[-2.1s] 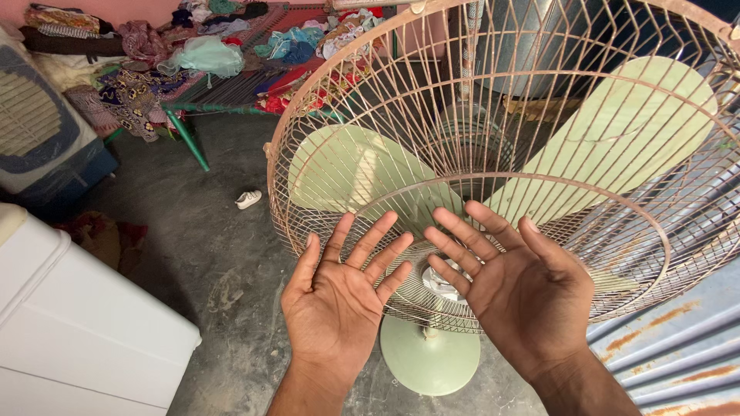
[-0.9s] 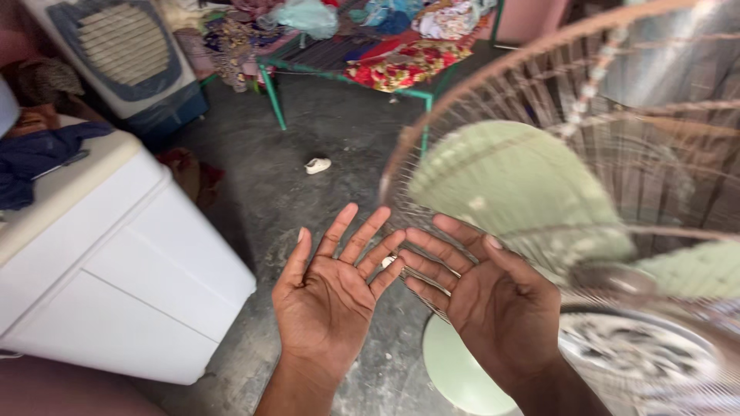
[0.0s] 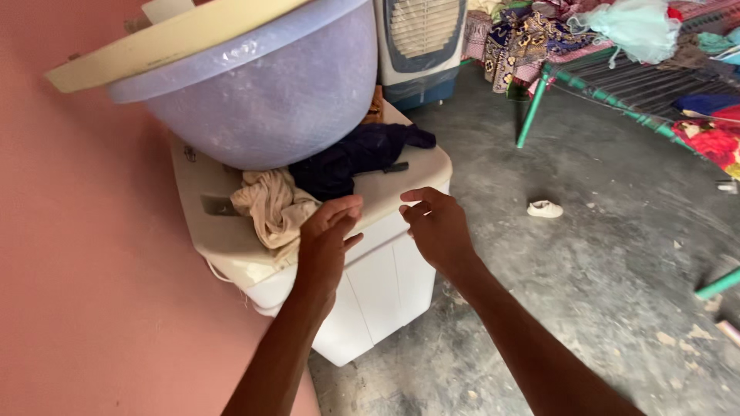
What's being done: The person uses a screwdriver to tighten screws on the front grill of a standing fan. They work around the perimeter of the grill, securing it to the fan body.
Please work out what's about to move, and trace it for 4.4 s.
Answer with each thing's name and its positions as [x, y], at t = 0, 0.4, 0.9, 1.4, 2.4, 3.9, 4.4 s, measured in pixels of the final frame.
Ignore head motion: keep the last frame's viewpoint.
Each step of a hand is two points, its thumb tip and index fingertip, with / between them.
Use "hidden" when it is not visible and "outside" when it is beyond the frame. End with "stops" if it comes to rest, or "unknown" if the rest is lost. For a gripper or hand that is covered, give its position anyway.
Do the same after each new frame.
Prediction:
black-handled screwdriver: [384, 170] [384, 170] [369, 197] [525, 250] hidden hidden hidden
left hand: [353, 212]/[360, 203] [365, 230]/[352, 207] [367, 240]/[362, 217] [367, 246]/[365, 215] unknown
right hand: [402, 210]/[401, 200] [367, 205]/[371, 171] [383, 207]/[385, 198] [522, 265]/[527, 264] unknown

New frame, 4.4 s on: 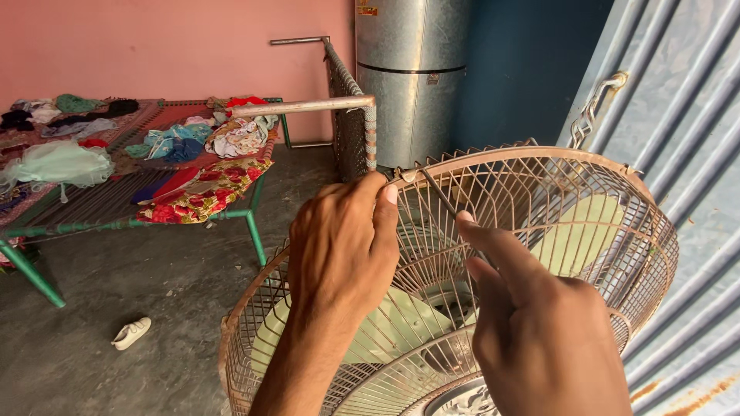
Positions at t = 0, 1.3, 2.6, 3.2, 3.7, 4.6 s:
black-handled screwdriver: [467, 228] [458, 230] [464, 227] [463, 231] [422, 196] [489, 240]
right hand: [477, 275]/[469, 233] [476, 262]/[465, 239] [493, 233]/[455, 217] [471, 267]/[465, 233] [434, 223]/[423, 189] [495, 277]/[495, 247]

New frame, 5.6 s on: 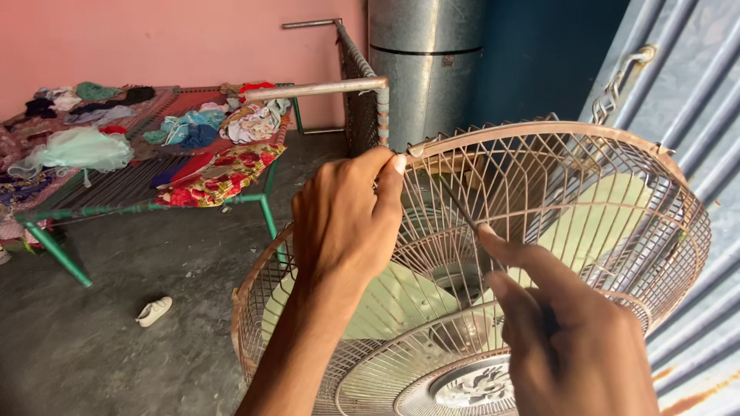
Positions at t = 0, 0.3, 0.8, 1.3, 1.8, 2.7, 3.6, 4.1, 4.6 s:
black-handled screwdriver: [481, 236] [478, 219] [484, 239] [497, 218] [498, 226] [499, 204] [484, 206] [474, 213] [463, 208]
left hand: [397, 154]/[391, 179] [401, 156]/[388, 181] [400, 155]/[390, 173] [400, 156]/[389, 182] [400, 150]/[390, 173] [399, 155]/[390, 181] [411, 148]/[398, 174] [412, 153]/[398, 192] [413, 151]/[397, 186]
right hand: [499, 278]/[490, 235] [491, 261]/[484, 217] [502, 279]/[490, 229] [514, 281]/[506, 236] [530, 292]/[522, 247] [507, 244]/[503, 209] [499, 229]/[482, 210] [474, 245]/[475, 207] [485, 234]/[454, 183]

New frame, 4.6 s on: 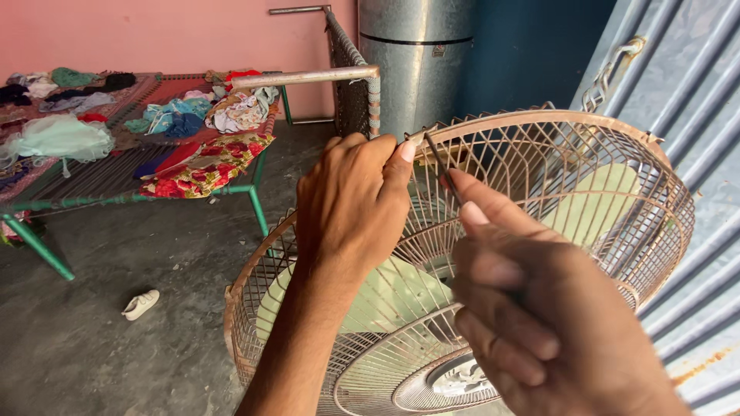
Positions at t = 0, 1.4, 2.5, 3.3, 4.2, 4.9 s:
black-handled screwdriver: [458, 196] [528, 149] [525, 141] [526, 135] [521, 132] [483, 188]
right hand: [479, 221]/[449, 173] [546, 165]/[516, 151] [552, 158]/[561, 156] [535, 143]/[548, 147] [535, 146]/[542, 150] [484, 196]/[515, 184]

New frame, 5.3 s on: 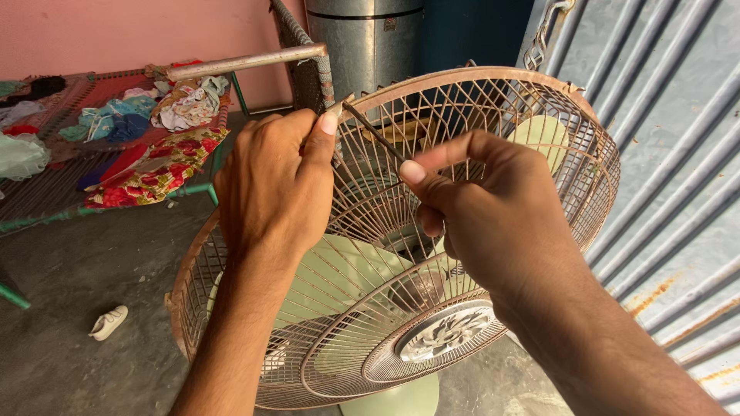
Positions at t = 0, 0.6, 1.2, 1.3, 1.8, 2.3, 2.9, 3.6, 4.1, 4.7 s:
black-handled screwdriver: [406, 164] [402, 172] [410, 150] [412, 155] [408, 167] [414, 171] [428, 154] [416, 171] [421, 166] [486, 180]
right hand: [406, 176]/[416, 182] [403, 178]/[415, 195] [433, 157]/[416, 151] [435, 162]/[423, 165] [432, 190]/[421, 199] [416, 185]/[434, 201] [434, 170]/[461, 193] [418, 183]/[440, 214] [420, 172]/[448, 204] [491, 204]/[500, 195]

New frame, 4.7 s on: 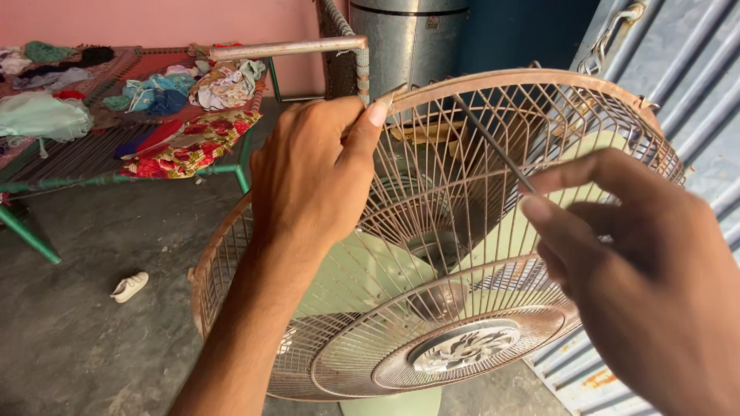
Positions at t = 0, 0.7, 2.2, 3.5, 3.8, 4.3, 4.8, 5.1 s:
black-handled screwdriver: [531, 190] [528, 202] [514, 191] [582, 27] [450, 18] outside outside outside
left hand: [383, 102]/[356, 149] [370, 106]/[360, 153] [362, 102]/[340, 149] [381, 101]/[366, 98] [404, 83]/[384, 89] [403, 76]/[389, 97] [387, 82]/[376, 86] [383, 73]/[374, 90]
right hand: [534, 215]/[543, 207] [534, 210]/[541, 199] [503, 195]/[505, 191] [534, 46]/[538, 55] [431, 29]/[437, 40] [460, 9]/[449, 11] [457, 8]/[455, 12] outside/[455, 9]

